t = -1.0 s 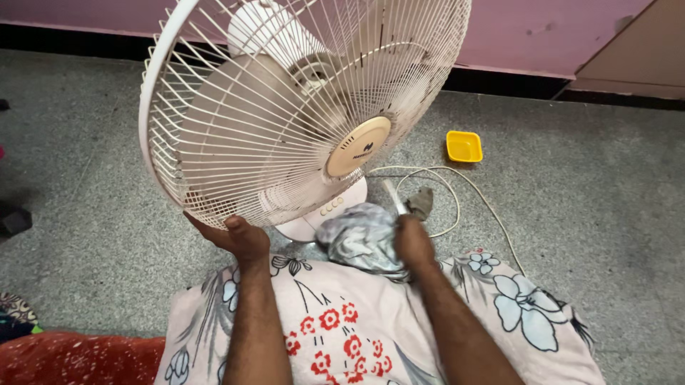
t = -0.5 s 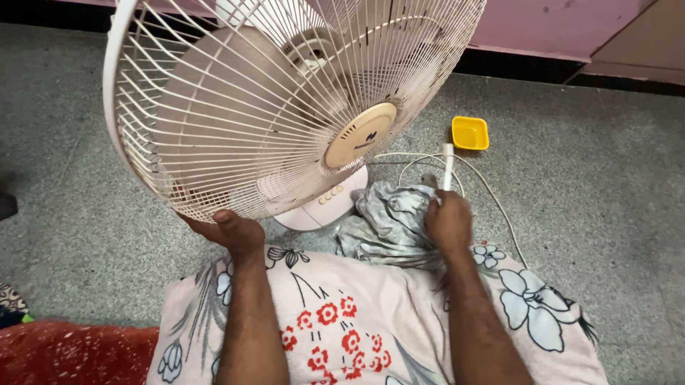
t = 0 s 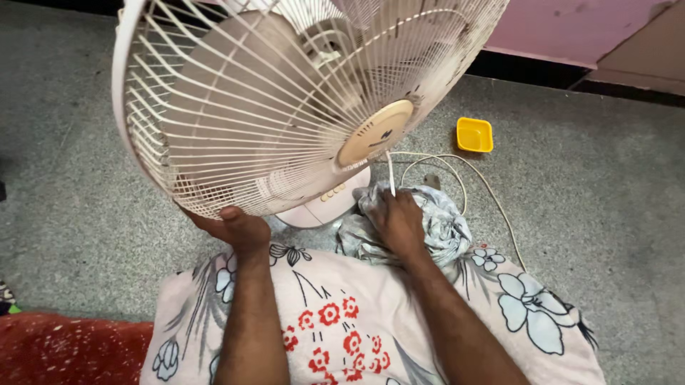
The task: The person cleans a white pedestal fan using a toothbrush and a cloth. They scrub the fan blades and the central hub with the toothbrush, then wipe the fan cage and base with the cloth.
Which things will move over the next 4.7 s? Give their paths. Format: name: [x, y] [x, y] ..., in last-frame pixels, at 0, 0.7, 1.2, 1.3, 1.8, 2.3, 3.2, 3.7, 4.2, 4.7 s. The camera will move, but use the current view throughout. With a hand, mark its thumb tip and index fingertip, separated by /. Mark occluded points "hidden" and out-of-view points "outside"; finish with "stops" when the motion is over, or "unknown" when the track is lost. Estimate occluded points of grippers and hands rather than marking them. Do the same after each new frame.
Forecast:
white pedestal fan: [310, 102] [300, 94] [289, 103] [285, 105] [293, 102] [304, 103] [310, 97] [310, 93] [303, 92] [300, 94]
white toothbrush: [391, 176] hidden hidden hidden [287, 225] [374, 182] [320, 201] [332, 205] [343, 209] hidden
grey and white patterned cloth: [420, 225] [387, 200] [355, 194] [352, 191] [368, 192] [412, 187] [391, 192] [377, 187] [396, 194] [387, 200]
left hand: [224, 213]/[176, 180] [239, 212]/[187, 182] [246, 214]/[197, 188] [246, 216]/[198, 188] [237, 215]/[195, 184] [228, 207]/[186, 174] [228, 202]/[176, 170] [225, 202]/[174, 169] [220, 197]/[174, 158] [217, 196]/[174, 156]
right hand: [374, 210]/[384, 196] [325, 189]/[330, 171] [277, 213]/[267, 199] [268, 192]/[260, 178] [309, 240]/[298, 233] [371, 202]/[369, 178] [326, 220]/[313, 201] [279, 196]/[279, 185] [355, 239]/[346, 218] [330, 219]/[328, 192]

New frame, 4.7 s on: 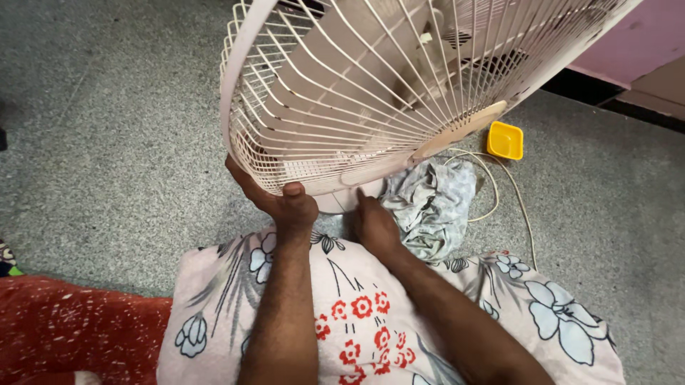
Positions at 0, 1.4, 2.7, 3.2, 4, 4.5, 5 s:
white pedestal fan: [391, 91] [388, 93] [396, 87] [396, 88] [401, 80] stops
white toothbrush: hidden hidden hidden [416, 178] [358, 201] [320, 217] [347, 234]
grey and white patterned cloth: [428, 207] [428, 207] [428, 207] [410, 213] [414, 207] [410, 208] [417, 211]
left hand: [293, 187]/[237, 135] [293, 186]/[238, 134] [289, 189]/[240, 132] [290, 187]/[240, 131] [292, 185]/[243, 130] [294, 185]/[240, 134] [283, 188]/[222, 148]
right hand: [359, 215]/[360, 188] [345, 196]/[342, 192] [363, 190]/[360, 182] [411, 196]/[429, 174] [337, 185]/[339, 177] [328, 200]/[327, 189] [353, 225]/[338, 209]

